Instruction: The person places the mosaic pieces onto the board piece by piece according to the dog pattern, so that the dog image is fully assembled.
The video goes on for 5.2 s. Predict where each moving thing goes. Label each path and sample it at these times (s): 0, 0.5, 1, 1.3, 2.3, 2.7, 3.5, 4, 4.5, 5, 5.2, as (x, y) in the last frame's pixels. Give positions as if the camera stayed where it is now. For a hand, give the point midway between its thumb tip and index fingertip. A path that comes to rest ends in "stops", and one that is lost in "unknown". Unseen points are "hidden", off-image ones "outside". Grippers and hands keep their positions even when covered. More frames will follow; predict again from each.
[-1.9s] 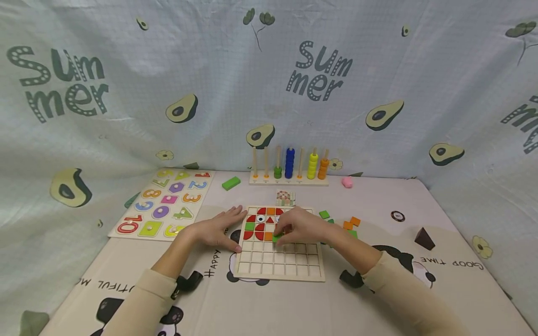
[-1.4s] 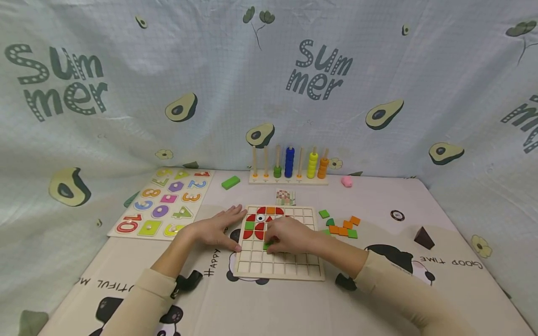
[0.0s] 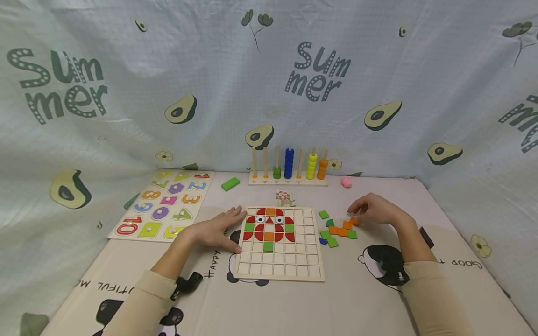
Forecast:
orange square tile: (354, 220) (354, 217) (332, 202) (303, 214) (278, 246) stops
orange square tile: (347, 225) (347, 225) (347, 225) (347, 225) (347, 225) (347, 225) (347, 224) (350, 216) (313, 214) (291, 241) (290, 246)
right hand: (346, 217) (350, 217) (328, 203) (301, 216) (276, 248) (288, 223) (341, 223) (344, 216) (310, 213) (287, 239) (284, 244)

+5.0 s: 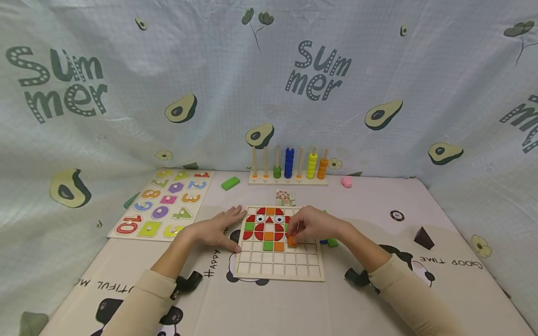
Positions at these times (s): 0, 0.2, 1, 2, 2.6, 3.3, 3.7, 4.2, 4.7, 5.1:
dark green quarter-circle tile: hidden hidden hidden (330, 222) (329, 215) (298, 247) stops
right hand: (287, 239) (284, 244) (289, 232) (327, 223) (325, 215) (293, 247) (293, 248) (294, 247) (317, 237) (322, 238)

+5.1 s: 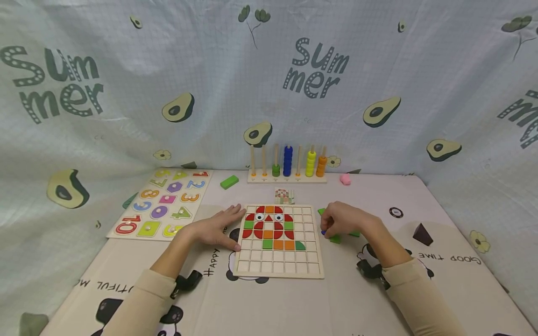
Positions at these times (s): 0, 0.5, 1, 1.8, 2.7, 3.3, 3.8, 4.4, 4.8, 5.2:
blue semicircle tile: (324, 231) (310, 242) (309, 247) stops
green square tile: (355, 233) hidden hidden hidden (354, 229) (347, 211) (295, 223) (268, 252) stops
right hand: (321, 235) (308, 242) (306, 249) (307, 243) (349, 229) (343, 211) (292, 226) (265, 255) (265, 257) (276, 235)

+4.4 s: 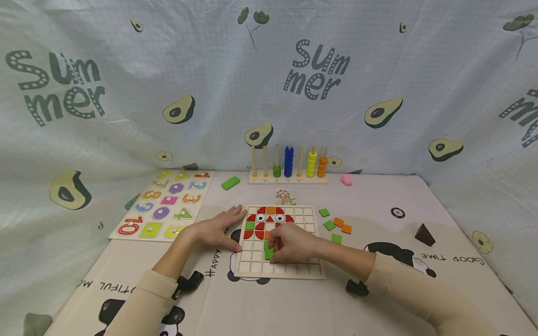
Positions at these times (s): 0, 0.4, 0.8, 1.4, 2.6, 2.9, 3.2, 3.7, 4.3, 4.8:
orange square tile: (338, 222) (338, 222) (338, 222) (338, 222) (311, 213) (287, 235) (280, 251) (279, 257) stops
right hand: (266, 256) (266, 258) (277, 236) (330, 215) (308, 212) (283, 231) (274, 247) (271, 255) (275, 251) (324, 214)

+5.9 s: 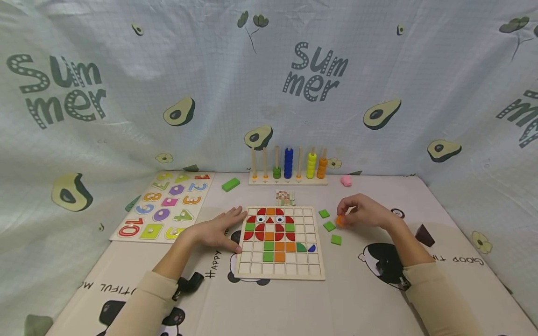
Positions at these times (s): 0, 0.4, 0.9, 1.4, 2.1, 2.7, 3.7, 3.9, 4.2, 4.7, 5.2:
orange square tile: (340, 221) (319, 218) (293, 244) (289, 257) stops
green square tile: (329, 226) (329, 226) (329, 226) (329, 226) (329, 226) (329, 226) (316, 233) (309, 248) (306, 256) (303, 259) (301, 258)
right hand: (336, 219) (316, 218) (289, 242) (284, 256) (283, 256) (313, 214) (315, 234) (308, 249) (303, 259) (299, 263) (298, 263)

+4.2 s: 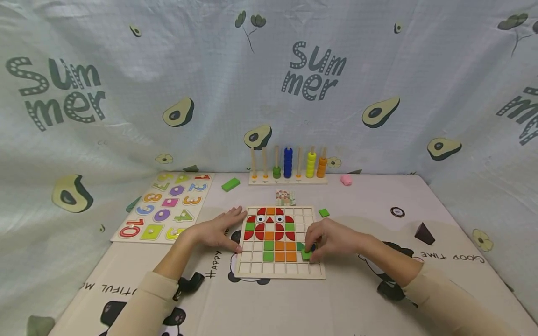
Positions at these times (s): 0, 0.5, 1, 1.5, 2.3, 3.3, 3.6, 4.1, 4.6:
green square tile: (324, 213) (324, 213) (324, 213) (324, 213) (323, 215) (268, 257) (267, 263) (267, 268) (268, 268)
right hand: (304, 257) (300, 262) (298, 262) (314, 219) (319, 216) (263, 253) (262, 260) (260, 266) (265, 257)

